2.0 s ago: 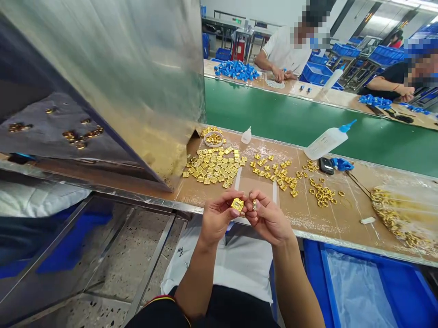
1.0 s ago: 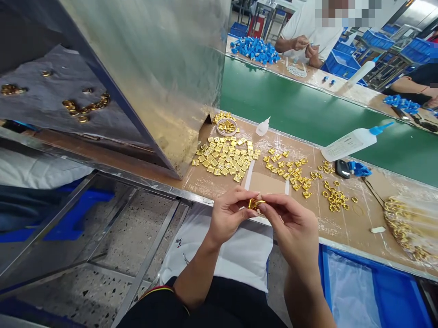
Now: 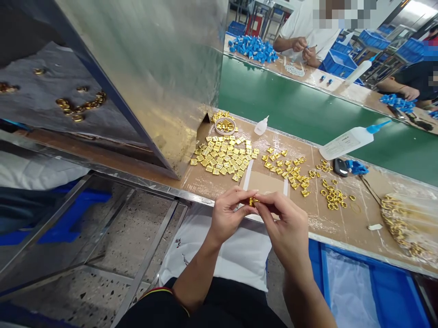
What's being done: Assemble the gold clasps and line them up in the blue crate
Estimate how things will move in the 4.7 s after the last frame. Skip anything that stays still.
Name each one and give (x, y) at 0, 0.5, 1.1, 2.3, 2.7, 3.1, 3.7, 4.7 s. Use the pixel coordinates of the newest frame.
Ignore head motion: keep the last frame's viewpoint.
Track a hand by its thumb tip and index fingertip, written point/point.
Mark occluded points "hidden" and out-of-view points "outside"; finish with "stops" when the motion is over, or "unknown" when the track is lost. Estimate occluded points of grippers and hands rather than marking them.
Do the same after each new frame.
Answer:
gold square plate: (250, 201) (252, 204) (264, 214) (254, 215) (257, 212) (257, 214) (250, 205) (250, 206)
gold ring piece: (255, 201) (257, 204) (266, 217) (255, 214) (257, 212) (256, 215) (251, 207) (252, 206)
left hand: (260, 212)/(259, 192) (258, 212)/(258, 195) (261, 214)/(265, 201) (259, 217)/(250, 219) (257, 211)/(250, 217) (258, 214)/(247, 218) (253, 201)/(246, 208) (255, 197)/(248, 210)
right hand: (258, 202)/(252, 205) (257, 212)/(259, 196) (258, 219)/(255, 206) (257, 210)/(252, 208) (261, 209)/(255, 211) (262, 212)/(256, 216) (259, 205)/(255, 207) (258, 208)/(255, 213)

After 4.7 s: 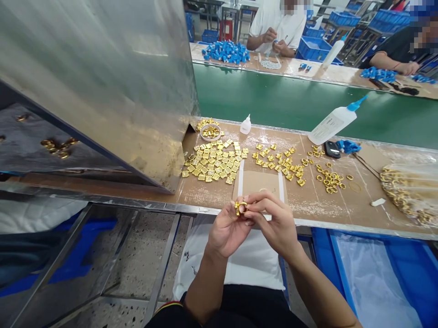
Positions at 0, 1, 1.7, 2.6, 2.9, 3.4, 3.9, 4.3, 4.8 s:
gold square plate: (237, 209) (242, 215) (240, 214) (276, 219) (308, 198) (293, 183) stops
gold ring piece: (242, 208) (248, 214) (247, 213) (280, 216) (310, 200) hidden hidden hidden hidden
gold square plate: hidden hidden hidden hidden (233, 179) (229, 186) (244, 185) (247, 193) (250, 187)
left hand: (244, 198)/(240, 212) (245, 207)/(244, 214) (241, 210)/(244, 219) (232, 192)/(234, 191) (232, 182)/(237, 178) (229, 185)/(232, 187) (248, 179)/(246, 177) (254, 197)/(251, 193) (257, 190)/(253, 184)
right hand: (248, 208)/(247, 214) (254, 211)/(250, 215) (253, 213)/(250, 216) (280, 224)/(278, 205) (307, 200)/(311, 195) (296, 186)/(300, 182) (275, 197)/(273, 193) (263, 196)/(261, 200) (266, 190)/(263, 192)

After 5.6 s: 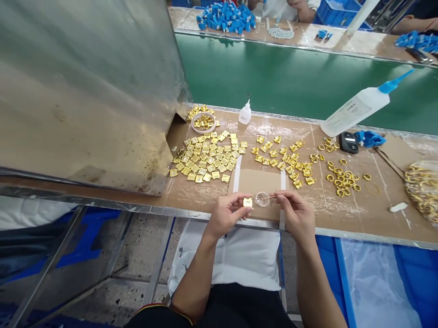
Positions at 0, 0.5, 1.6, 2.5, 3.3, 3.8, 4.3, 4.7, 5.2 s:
thin glue applicator stick: (271, 196) (272, 194) (259, 203) (256, 203) (256, 203) (255, 202) (257, 203) (264, 195) (272, 197)
right hand: (277, 193)/(272, 196) (282, 191)/(276, 192) (267, 200)/(263, 202) (260, 203)/(257, 202) (261, 202)/(257, 201) (260, 204)/(255, 203) (265, 203)/(260, 203) (269, 195)/(263, 198) (281, 194)/(276, 197)

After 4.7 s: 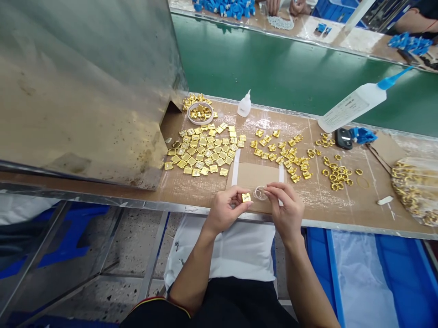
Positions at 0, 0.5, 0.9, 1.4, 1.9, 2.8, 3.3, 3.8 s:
thin glue applicator stick: (264, 190) (272, 191) (262, 196) (257, 197) (257, 196) (257, 195) (257, 197) (264, 190)
right hand: (269, 189)/(263, 192) (281, 188)/(276, 191) (273, 194)/(267, 195) (262, 196)/(256, 197) (261, 196)/(256, 196) (262, 195)/(257, 195) (263, 196)/(255, 198) (272, 188)/(266, 192)

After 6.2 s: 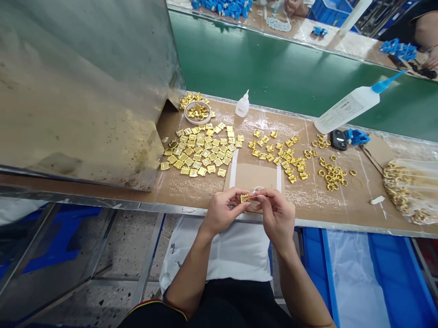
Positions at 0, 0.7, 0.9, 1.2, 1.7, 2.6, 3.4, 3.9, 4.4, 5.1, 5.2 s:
thin glue applicator stick: (255, 196) (255, 196) (254, 196) (254, 196) (254, 196) (265, 191) (262, 190) (267, 191) (256, 199) stops
right hand: (259, 195)/(253, 197) (260, 194)/(255, 197) (259, 193)/(255, 196) (259, 193)/(254, 196) (259, 193)/(253, 196) (272, 190)/(267, 194) (265, 188)/(262, 193) (272, 191)/(270, 197) (260, 199)/(258, 203) (258, 196)/(254, 201) (258, 196)/(254, 201)

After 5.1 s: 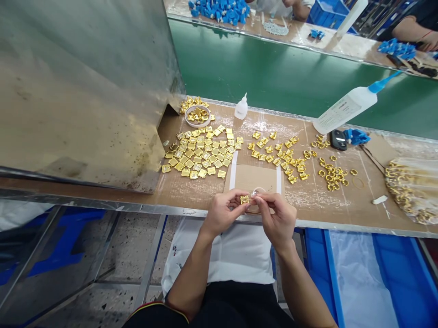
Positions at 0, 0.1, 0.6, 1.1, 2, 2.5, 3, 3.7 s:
gold square plate: (244, 199) (245, 199) (245, 200) (243, 198) (107, 260) (54, 292) (66, 276) (268, 225)
thin glue applicator stick: (254, 199) (254, 199) (255, 199) (267, 192) hidden hidden hidden hidden
gold ring piece: hidden hidden hidden hidden hidden outside (37, 170) (288, 221)
left hand: (251, 204)/(251, 197) (251, 204)/(251, 197) (251, 205)/(251, 197) (249, 203)/(248, 194) (99, 271)/(119, 236) (47, 297)/(64, 275) (86, 282)/(129, 245) (275, 237)/(268, 203)
right hand: (257, 197)/(253, 201) (257, 197)/(253, 202) (262, 195)/(258, 199) (268, 193)/(267, 187) (69, 269)/(101, 269) outside unknown

